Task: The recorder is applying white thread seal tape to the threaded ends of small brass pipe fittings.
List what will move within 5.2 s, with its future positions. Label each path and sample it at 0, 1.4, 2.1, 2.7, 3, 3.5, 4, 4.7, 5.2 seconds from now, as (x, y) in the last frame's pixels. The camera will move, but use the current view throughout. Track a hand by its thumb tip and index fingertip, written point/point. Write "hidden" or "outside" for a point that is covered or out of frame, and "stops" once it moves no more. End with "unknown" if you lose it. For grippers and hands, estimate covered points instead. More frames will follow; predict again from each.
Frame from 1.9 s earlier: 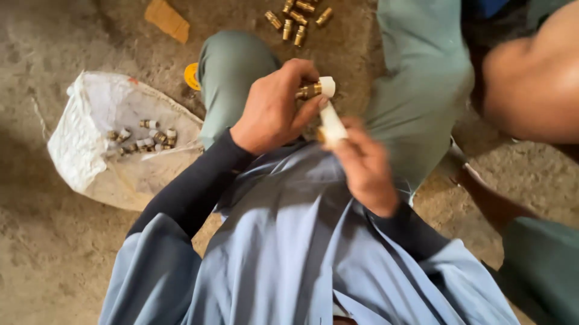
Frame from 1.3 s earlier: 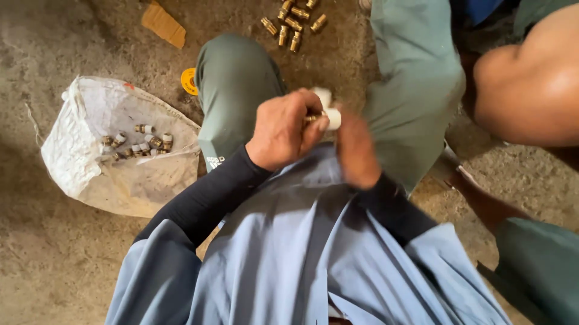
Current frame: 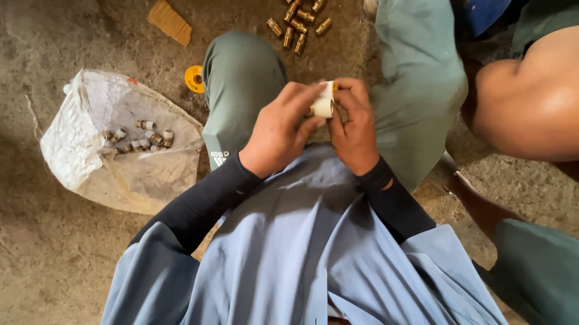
white thread seal tape roll: (327, 89) (300, 71) (330, 76) (360, 127) (335, 96) (348, 131) (340, 114) (328, 90) (349, 56)
brass pipe fitting: hidden hidden (300, 90) (327, 82) (342, 137) (317, 101) (322, 115) (321, 114) (165, 61)
left hand: (319, 115)/(315, 78) outside (301, 95)/(301, 52) (338, 98)/(332, 73) (347, 145)/(347, 120) (325, 110)/(314, 95) (327, 119)/(317, 103) (318, 127)/(324, 98) (171, 63)/(162, 51)
right hand: (330, 106)/(326, 95) (303, 73)/(304, 74) (329, 93)/(327, 84) (363, 129)/(350, 123) (349, 117)/(342, 112) (340, 140)/(327, 127) (335, 136)/(332, 124) (332, 102)/(328, 92) (347, 63)/(350, 61)

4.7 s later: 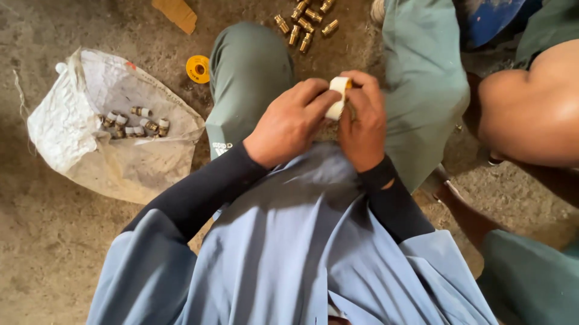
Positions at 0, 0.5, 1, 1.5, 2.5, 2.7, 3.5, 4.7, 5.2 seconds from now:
white thread seal tape roll: (340, 87) (359, 57) (330, 64) (334, 51) (368, 75) (359, 128) (351, 85) (355, 62) (332, 59)
brass pipe fitting: (332, 110) (170, 45) hidden hidden hidden hidden hidden hidden hidden
brass pipe fitting: (281, 24) (281, 24) (281, 24) (255, 23) (357, 127) (346, 86) (341, 109) (189, 52) hidden
left hand: (328, 122)/(338, 94) (176, 48)/(169, 35) (266, 36)/(267, 27) (249, 18)/(251, 16) (356, 136)/(364, 108) (349, 105)/(349, 83) (342, 107)/(337, 92) (185, 71)/(180, 60) (257, 27)/(264, 11)
right hand: (343, 100)/(340, 89) (357, 64)/(359, 62) (333, 66)/(338, 61) (335, 55)/(331, 58) (384, 99)/(366, 94) (361, 129)/(343, 129) (368, 105)/(349, 97) (351, 69)/(353, 64) (334, 63)/(337, 57)

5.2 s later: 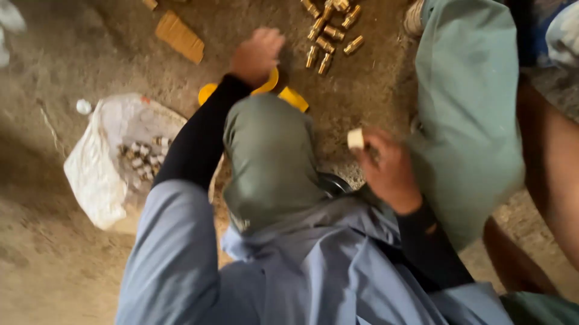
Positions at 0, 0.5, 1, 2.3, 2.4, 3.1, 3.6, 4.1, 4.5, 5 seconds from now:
white thread seal tape roll: (356, 139) (357, 131) (364, 142) (339, 251) (363, 255) (349, 228) (377, 204) (374, 151) (397, 124) (375, 123)
brass pipe fitting: (310, 8) (289, 30) (261, 146) (340, 228) (335, 215) (354, 227) (367, 232) (374, 249) hidden hidden
left hand: (271, 60)/(277, 40) (283, 35)/(285, 24) (255, 154)/(258, 123) (345, 235)/(337, 221) (341, 225)/(330, 212) (358, 229)/(348, 218) (369, 228)/(361, 214) (368, 256)/(390, 256) (170, 131)/(168, 126) (303, 74)/(307, 64)
right hand: (358, 146)/(361, 136) (356, 140)/(358, 132) (356, 161)/(354, 150) (361, 247)/(342, 233) (363, 264)/(346, 248) (359, 240)/(349, 229) (401, 219)/(378, 203) (382, 161)/(375, 153) (389, 134)/(387, 133) (374, 129)/(377, 123)

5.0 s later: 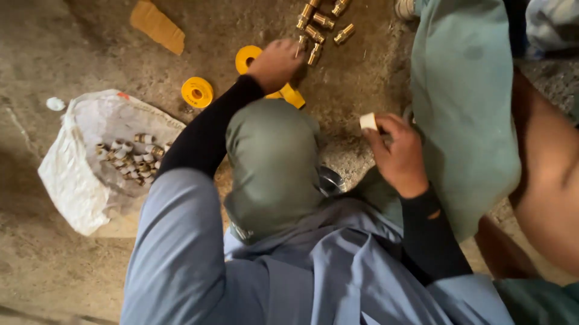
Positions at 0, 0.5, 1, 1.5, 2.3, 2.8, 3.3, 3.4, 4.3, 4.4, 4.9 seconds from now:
white thread seal tape roll: (368, 123) (355, 125) (358, 169) (370, 232) (433, 288) (404, 216) (370, 264) (411, 298) (378, 204) (372, 166) (388, 138)
brass pipe fitting: (301, 44) (264, 47) (317, 227) (364, 239) (384, 260) (379, 279) (376, 259) (372, 258) (373, 251) (368, 248) hidden
left hand: (291, 67)/(295, 57) (263, 47)/(262, 37) (317, 233)/(324, 178) (369, 248)/(372, 224) (378, 260)/(391, 242) (384, 270)/(381, 258) (380, 261)/(373, 252) (374, 252)/(365, 244) (366, 254)/(379, 241) (364, 261)/(378, 250) (158, 147)/(151, 146)
right hand: (367, 129)/(370, 123) (356, 131)/(357, 126) (354, 183)/(349, 171) (372, 236)/(368, 228) (430, 296)/(411, 282) (411, 248)/(404, 232) (388, 275)/(376, 256) (415, 304)/(394, 279) (378, 209)/(378, 207) (379, 172)/(382, 167) (388, 141)/(390, 140)

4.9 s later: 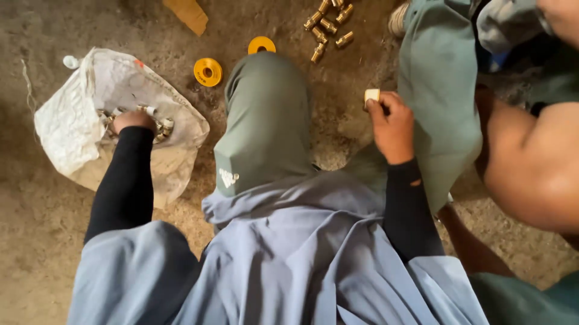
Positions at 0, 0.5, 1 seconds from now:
white thread seal tape roll: (372, 97) (356, 87) (361, 82)
brass pipe fitting: (313, 20) (313, 7) (272, 9)
left hand: (156, 111)/(149, 111) (303, 22)/(308, 10) (257, 14)/(268, 13)
right hand: (372, 99)/(373, 100) (355, 92)/(357, 88) (365, 86)/(356, 86)

